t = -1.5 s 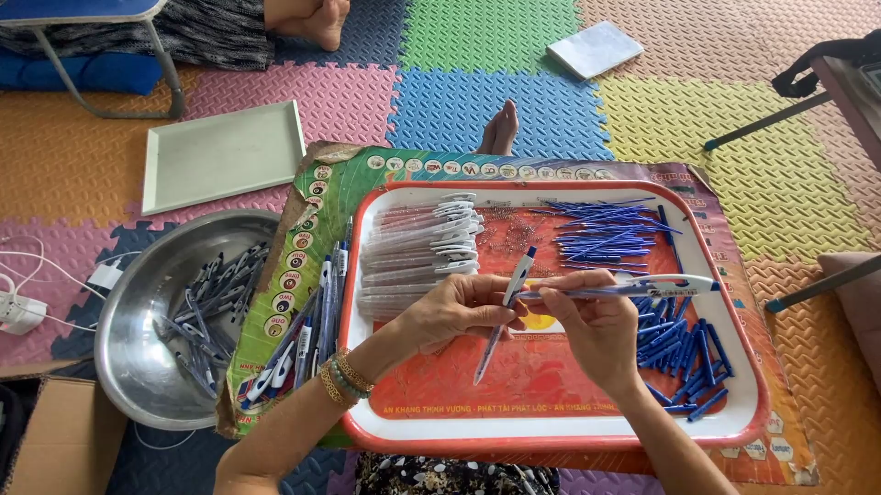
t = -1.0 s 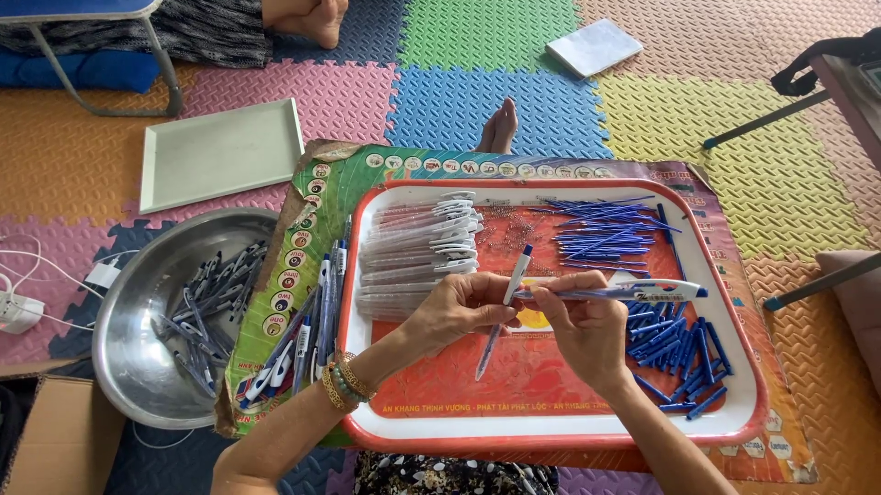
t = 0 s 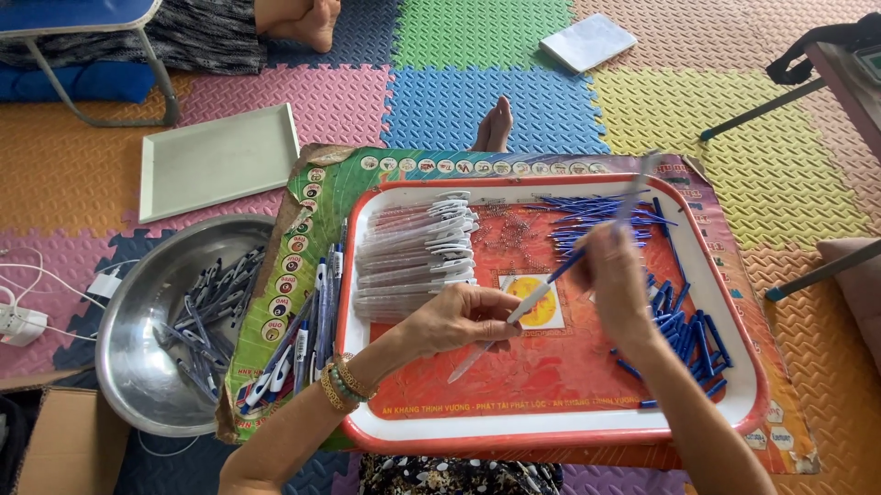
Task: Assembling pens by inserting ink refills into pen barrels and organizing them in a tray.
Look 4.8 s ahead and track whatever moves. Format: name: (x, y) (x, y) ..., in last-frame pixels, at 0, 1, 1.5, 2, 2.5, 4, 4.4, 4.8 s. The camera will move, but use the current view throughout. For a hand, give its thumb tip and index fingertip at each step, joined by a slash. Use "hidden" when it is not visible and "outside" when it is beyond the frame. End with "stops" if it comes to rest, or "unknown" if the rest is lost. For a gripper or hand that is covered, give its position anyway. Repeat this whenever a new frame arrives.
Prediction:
white and blue retractable pen: (626, 209) (659, 206) (650, 206) (631, 209) (626, 210) (648, 214) (544, 258) (579, 248)
clear pen with white clip: (498, 333) (482, 291) (459, 203) (420, 321) hidden hidden hidden hidden
clear pen with white clip: hidden hidden hidden hidden hidden (273, 328) (407, 263) (503, 325)
left hand: (511, 330)/(525, 308) (494, 290)/(508, 277) (497, 223)/(491, 219) (410, 308)/(427, 298) (543, 252)/(541, 251) (276, 309)/(273, 275) (389, 254)/(378, 234) (462, 324)/(475, 299)
right hand: (603, 226)/(580, 247) (637, 216)/(621, 227) (636, 211)/(619, 215) (615, 219)/(601, 221) (611, 222)/(598, 226) (634, 226)/(616, 257) (527, 277)/(502, 277) (557, 273)/(542, 284)

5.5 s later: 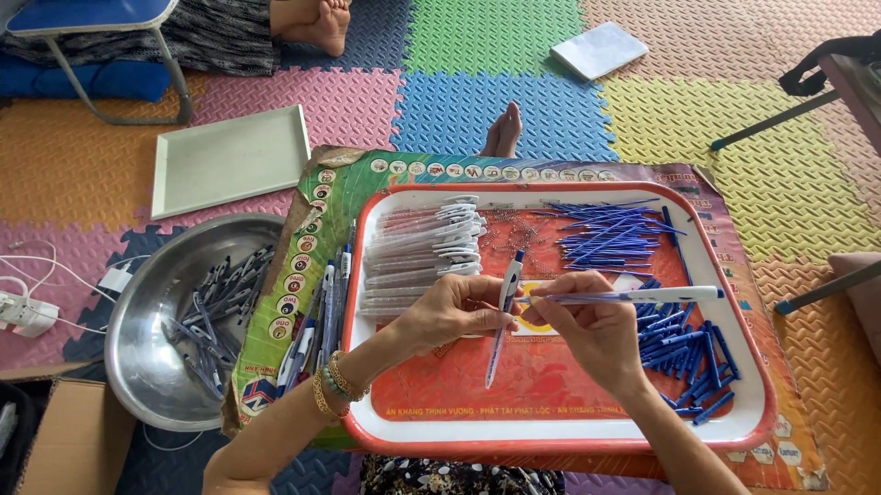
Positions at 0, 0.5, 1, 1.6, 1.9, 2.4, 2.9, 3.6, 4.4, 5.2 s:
white and blue retractable pen: (622, 296) (615, 297) (552, 380) (580, 248) (714, 205) (700, 282) (673, 213) (641, 224) (639, 227) (647, 225)
clear pen with white clip: (504, 318) (506, 319) (504, 316) (502, 337) (486, 349) (481, 342) (469, 265) (419, 329) (429, 346) (429, 346)
clear pen with white clip: hidden hidden hidden hidden hidden hidden hidden hidden (283, 391) (311, 389)
thin blue ink refill: hidden hidden hidden hidden (565, 284) (569, 267) hidden hidden hidden hidden
left hand: (508, 317)/(518, 290) (514, 324)/(520, 291) (515, 312)/(517, 286) (513, 336)/(528, 311) (501, 347)/(519, 321) (493, 345)/(513, 324) (483, 261)/(494, 259) (425, 329)/(434, 324) (315, 305)/(310, 283) (303, 352)/(283, 326)
right hand: (540, 302)/(550, 288) (533, 305)/(545, 291) (514, 318)/(510, 321) (551, 274)/(543, 288) (683, 211)/(664, 231) (671, 296)/(664, 288) (648, 210)/(629, 220) (622, 228)/(634, 220) (629, 227)/(623, 231) (633, 228)/(616, 262)

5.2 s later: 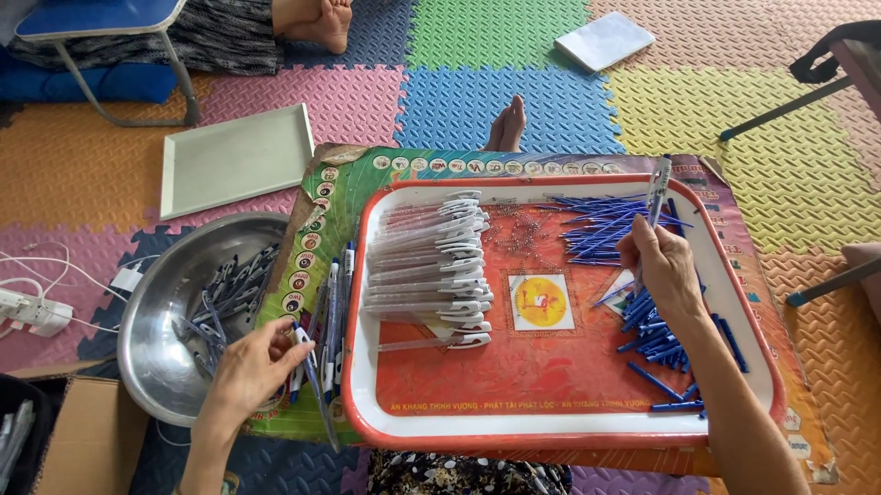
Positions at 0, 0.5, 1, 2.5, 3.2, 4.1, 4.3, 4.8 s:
white and blue retractable pen: (652, 217) (639, 230) (510, 310) (598, 286) (632, 245) (753, 227) (707, 267) (680, 189)
clear pen with white clip: (317, 385) (285, 394) (474, 296) (499, 296) (498, 314) (490, 340) (485, 338) (473, 268)
left hand: (308, 348)/(289, 322) (290, 355)/(296, 333) (460, 263)/(467, 232) (508, 301)/(513, 267) (508, 317)/(521, 288) (507, 344)/(523, 312) (502, 342)/(518, 312) (486, 265)/(492, 260)
right hand: (639, 220)/(621, 255) (624, 232)/(607, 259) (495, 336)/(482, 332) (521, 283)/(533, 274) (560, 246)/(540, 242) (715, 245)/(713, 255) (694, 289)/(688, 278) (649, 204)/(635, 208)

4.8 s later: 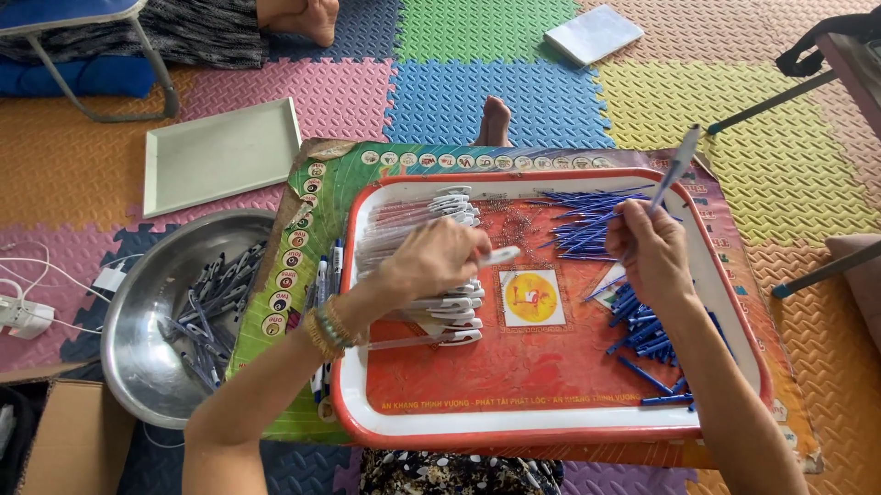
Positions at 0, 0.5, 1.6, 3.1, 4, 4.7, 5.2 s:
white and blue retractable pen: (663, 186) (658, 192) (676, 193) (562, 247) (575, 300) (600, 261) (690, 177)
clear pen with white clip: (461, 267) (453, 256) (423, 330) hidden hidden hidden hidden
clear pen with white clip: hidden hidden (299, 351) (475, 312) (481, 304) (488, 324) (483, 344)
blue pen plunger: hidden hidden hidden hidden hidden (522, 267) (605, 224)
left hand: (474, 264)/(480, 258) (461, 251)/(468, 254) (305, 331)/(299, 306) (483, 319)/(483, 277) (497, 311)/(490, 285) (503, 328)/(507, 307) (500, 345)/(509, 318)
right hand: (634, 201)/(620, 205) (631, 211)/(614, 217) (661, 212)/(636, 236) (511, 281)/(514, 270) (490, 295)/(509, 286) (539, 259)/(522, 246) (643, 193)/(627, 212)

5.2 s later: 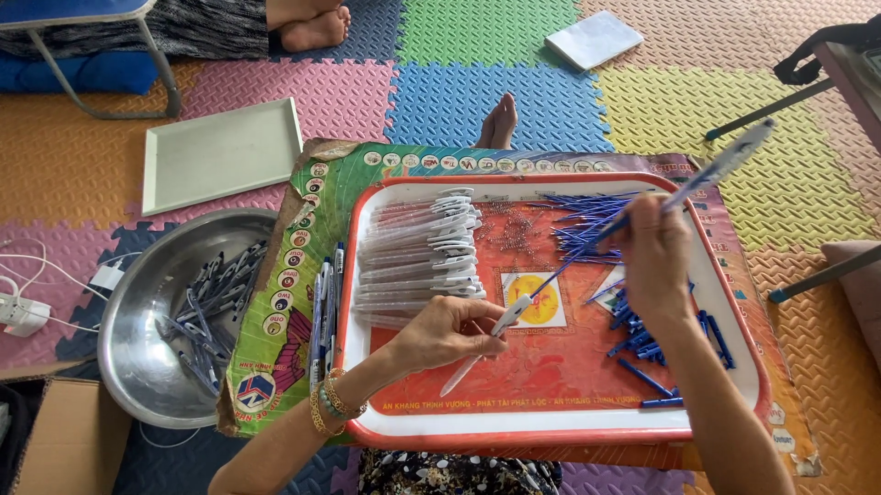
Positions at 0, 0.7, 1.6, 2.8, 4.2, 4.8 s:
white and blue retractable pen: (695, 183) (649, 276) (655, 215) (594, 231) (607, 250) (609, 291)
clear pen with white clip: (486, 345) (481, 332) (452, 202) (438, 367) stops
clear pen with white clip: hidden hidden hidden (314, 339) (491, 318) (495, 306)
left hand: (504, 347)/(513, 320) (501, 334)/(510, 309) (481, 224)/(478, 220) (323, 298)/(308, 284) (496, 326)/(508, 303) (504, 310)/(509, 282)
right hand: (648, 197)/(632, 216) (614, 291)/(605, 297) (634, 211)/(634, 226) (587, 249)/(592, 257) (567, 261)/(538, 260) (521, 291)/(533, 279)

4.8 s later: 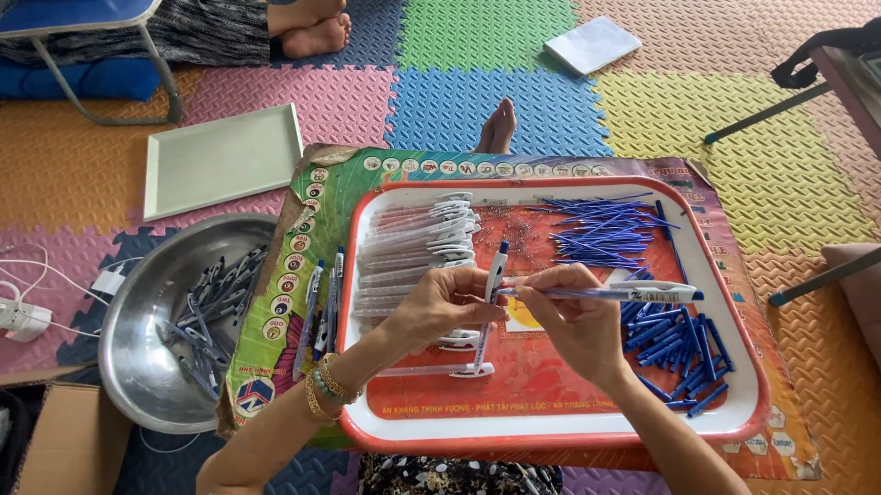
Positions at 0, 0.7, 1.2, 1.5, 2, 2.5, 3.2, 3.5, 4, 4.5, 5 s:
white and blue retractable pen: (603, 293) (601, 294) (571, 330) (580, 352) (636, 185) (712, 270) (670, 182) (649, 193) (642, 193) (649, 190) (681, 192)
clear pen with white clip: (490, 308) (491, 308) (489, 306) (487, 309) (492, 337) (472, 325) (457, 253) (461, 203) (426, 353) (432, 360) (432, 360)
left hand: (500, 313)/(505, 284) (503, 309)/(507, 286) (502, 303)/(501, 283) (503, 308)/(503, 287) (509, 337)/(519, 315) (485, 328)/(501, 308) (471, 246)/(476, 243) (492, 227)/(491, 224) (438, 354)/(449, 346) (514, 257)/(516, 255) (360, 238)/(363, 224)
right hand: (515, 293)/(528, 282) (520, 292)/(532, 283) (507, 300)/(512, 297) (509, 304)/(505, 306) (595, 207)/(579, 238) (691, 293)/(686, 311) (643, 197)/(624, 206) (622, 209)/(609, 215) (614, 211)/(598, 220) (626, 208)/(608, 219) (659, 200)/(633, 218)

